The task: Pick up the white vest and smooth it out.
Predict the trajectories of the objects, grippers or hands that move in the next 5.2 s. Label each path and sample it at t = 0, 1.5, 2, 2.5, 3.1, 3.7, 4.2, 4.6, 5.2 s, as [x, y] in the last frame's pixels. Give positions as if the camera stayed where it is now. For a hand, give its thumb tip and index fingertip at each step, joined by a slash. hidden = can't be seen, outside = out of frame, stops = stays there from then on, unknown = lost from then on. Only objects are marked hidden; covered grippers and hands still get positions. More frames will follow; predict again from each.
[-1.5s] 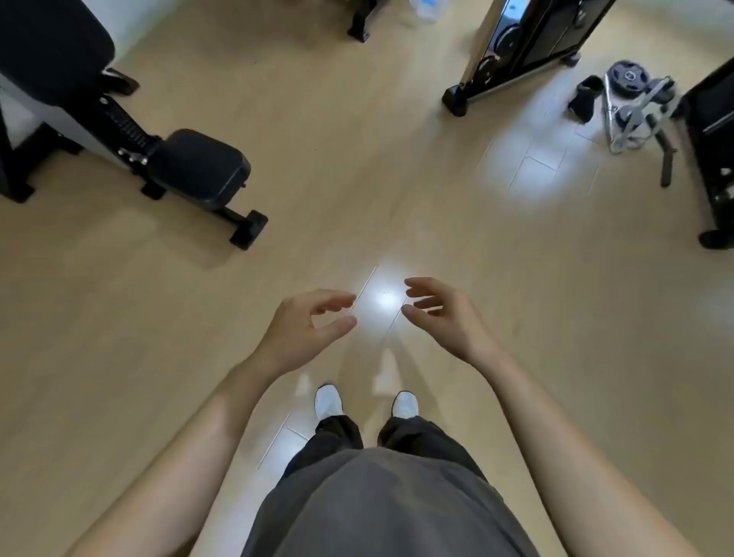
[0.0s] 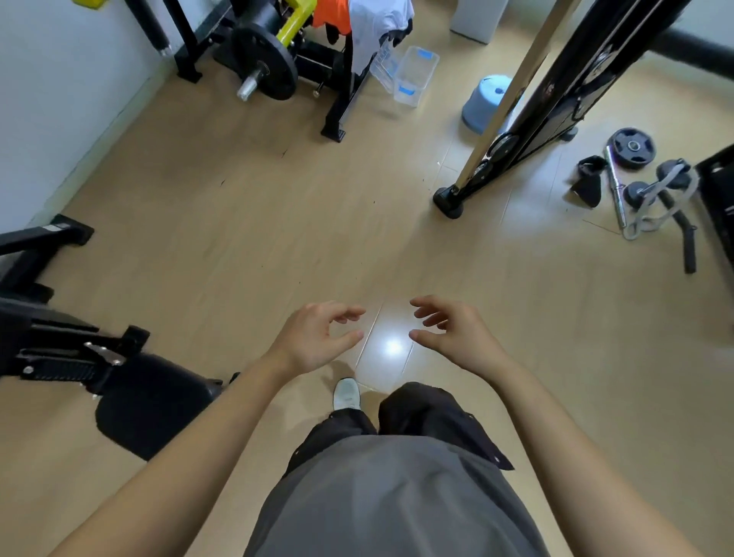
white NASA vest: [376, 25] [376, 25] [376, 25] [376, 25] [376, 25] [376, 25] [376, 25] [381, 25] outside
left hand: [359, 334]/[362, 313] outside outside outside outside outside outside outside outside
right hand: [412, 334]/[410, 305] outside outside outside outside outside outside outside outside

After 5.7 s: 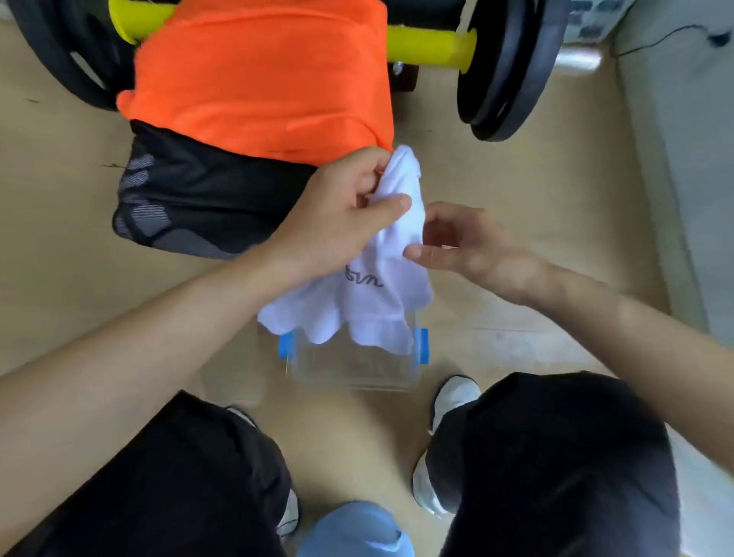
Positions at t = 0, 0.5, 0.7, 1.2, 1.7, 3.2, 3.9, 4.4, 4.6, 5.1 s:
white NASA vest: [367, 270] [422, 296] [400, 357] [393, 330] [364, 341] [463, 310] [422, 338] [301, 346] [265, 336] [238, 313]
left hand: [399, 197]/[393, 189] [406, 257]/[384, 255] [414, 285]/[413, 277] [353, 304]/[339, 286] [398, 262]/[391, 259] [352, 274]/[341, 281] [317, 292]/[319, 282] outside outside outside
right hand: [406, 251]/[408, 239] [445, 260]/[454, 266] [425, 291]/[432, 264] [455, 240]/[462, 242] [378, 295]/[377, 254] [593, 187]/[580, 200] [649, 168]/[629, 202] [702, 56]/[631, 73] [535, 89]/[508, 95] [405, 63]/[394, 91]

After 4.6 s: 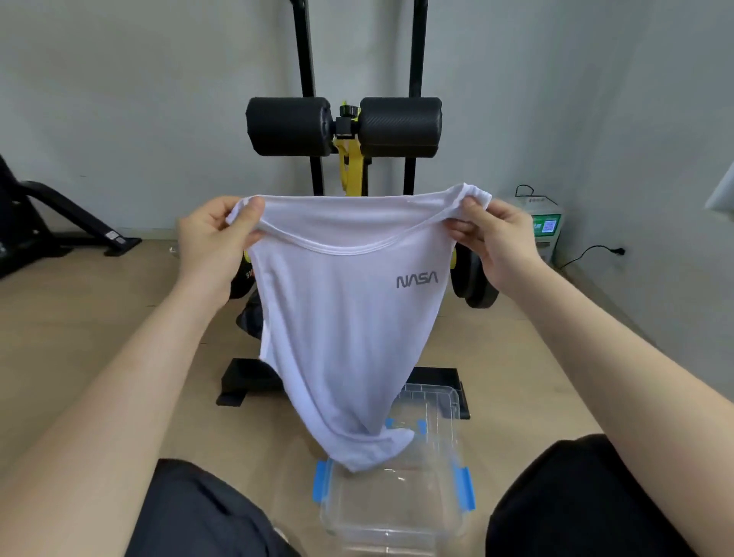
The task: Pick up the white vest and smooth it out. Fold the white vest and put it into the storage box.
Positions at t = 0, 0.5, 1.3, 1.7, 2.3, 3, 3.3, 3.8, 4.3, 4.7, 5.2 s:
white NASA vest: [350, 316] [325, 329] [325, 293] [329, 289] [329, 298] [337, 294] [340, 294] [346, 301] [346, 302] [349, 294] [346, 296]
left hand: [259, 199]/[261, 206] [220, 217]/[221, 226] [260, 182]/[256, 188] [274, 184]/[271, 186] [268, 228]/[269, 223] [314, 289]/[320, 284] [351, 351]/[368, 320] [349, 356]/[366, 325] [431, 374]/[412, 354] [417, 350]/[410, 347] [345, 334]/[356, 329]
right hand: [464, 202]/[457, 210] [414, 207]/[411, 220] [375, 171]/[374, 172] [370, 174]/[368, 177] [396, 220]/[389, 217] [406, 293]/[411, 291] [392, 373]/[397, 386] [415, 377]/[427, 383] [442, 347]/[434, 337] [441, 332]/[442, 328] [458, 314]/[465, 324]

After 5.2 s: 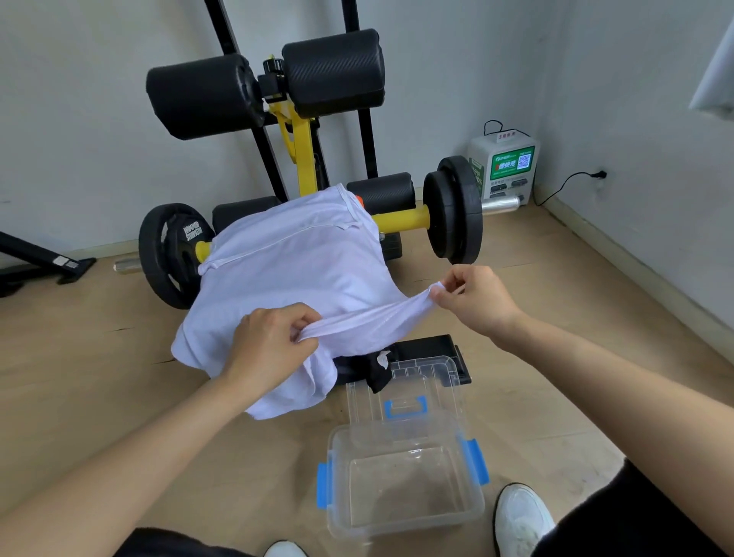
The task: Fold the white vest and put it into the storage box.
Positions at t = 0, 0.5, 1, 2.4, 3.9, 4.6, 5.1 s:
white NASA vest: [298, 293] [292, 296] [292, 299] [283, 317] [283, 267] [282, 259] [279, 250]
left hand: [306, 338]/[318, 329] [320, 373]/[329, 355] [228, 399]/[227, 397] [218, 367]/[226, 349] [171, 284]/[173, 289] [169, 270]/[160, 270] [260, 294]/[256, 279]
right hand: [434, 287]/[444, 298] [373, 338]/[375, 324] [372, 375]/[386, 370] [360, 349]/[343, 327] [386, 225]/[382, 234] [363, 216]/[373, 201] [328, 277]/[333, 264]

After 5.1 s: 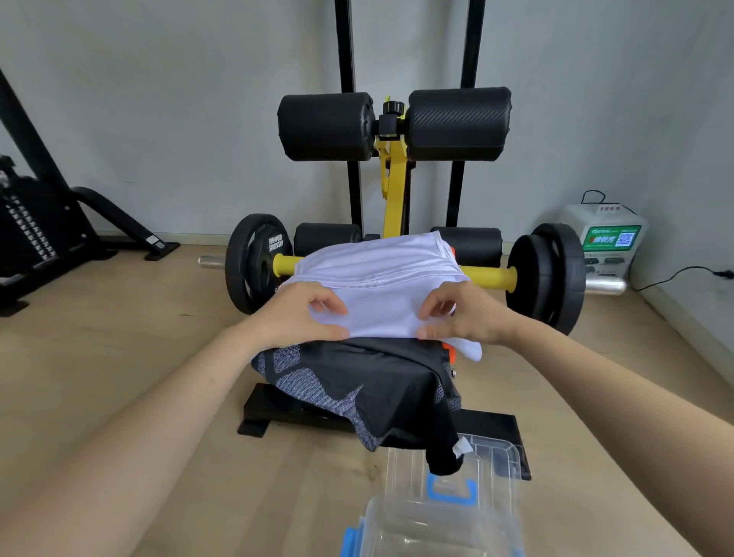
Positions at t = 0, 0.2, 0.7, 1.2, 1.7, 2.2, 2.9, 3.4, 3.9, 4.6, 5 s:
white NASA vest: [373, 293] [374, 290] [385, 285] [381, 302] [378, 308] [375, 284] [365, 293] [370, 294] [375, 293] [380, 296] [382, 294]
left hand: [344, 336]/[343, 317] [331, 345]/[331, 332] [311, 300]/[316, 303] [271, 322]/[280, 323] [269, 281]/[271, 275] [277, 256]/[278, 248] [432, 314]/[439, 297] [441, 312]/[443, 302] [440, 317]/[446, 301] [413, 269]/[394, 281] [383, 291]/[388, 283]
right hand: [419, 334]/[425, 321] [424, 338]/[423, 323] [461, 336]/[449, 339] [487, 322]/[484, 334] [484, 290]/[478, 292] [477, 252]/[467, 245] [481, 354]/[481, 330] [500, 328]/[497, 347] [498, 315]/[492, 309] [440, 288]/[429, 271] [432, 291]/[442, 253]

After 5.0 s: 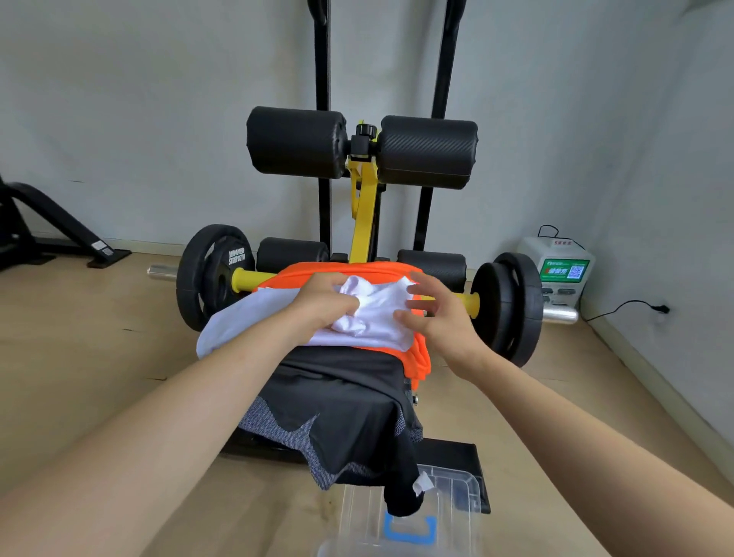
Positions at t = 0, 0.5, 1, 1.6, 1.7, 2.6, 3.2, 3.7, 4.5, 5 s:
white NASA vest: [344, 315] [326, 302] [276, 313] [306, 297] [330, 305] [357, 312] [365, 314] [330, 327] [324, 340] [329, 341]
left hand: [346, 311]/[351, 303] [323, 274]/[307, 279] [225, 307]/[217, 298] [254, 278]/[253, 273] [276, 286]/[276, 285] [348, 334]/[356, 315] [346, 359]/[345, 317] [304, 300]/[313, 263] [311, 326]/[297, 340] [319, 366]/[310, 348]
right hand: [396, 314]/[408, 275] [383, 300]/[389, 282] [326, 324]/[330, 298] [387, 292]/[367, 275] [407, 300]/[387, 289] [394, 317]/[392, 297] [397, 317]/[397, 284] [366, 324]/[348, 296] [363, 349]/[343, 341] [333, 351]/[353, 313]

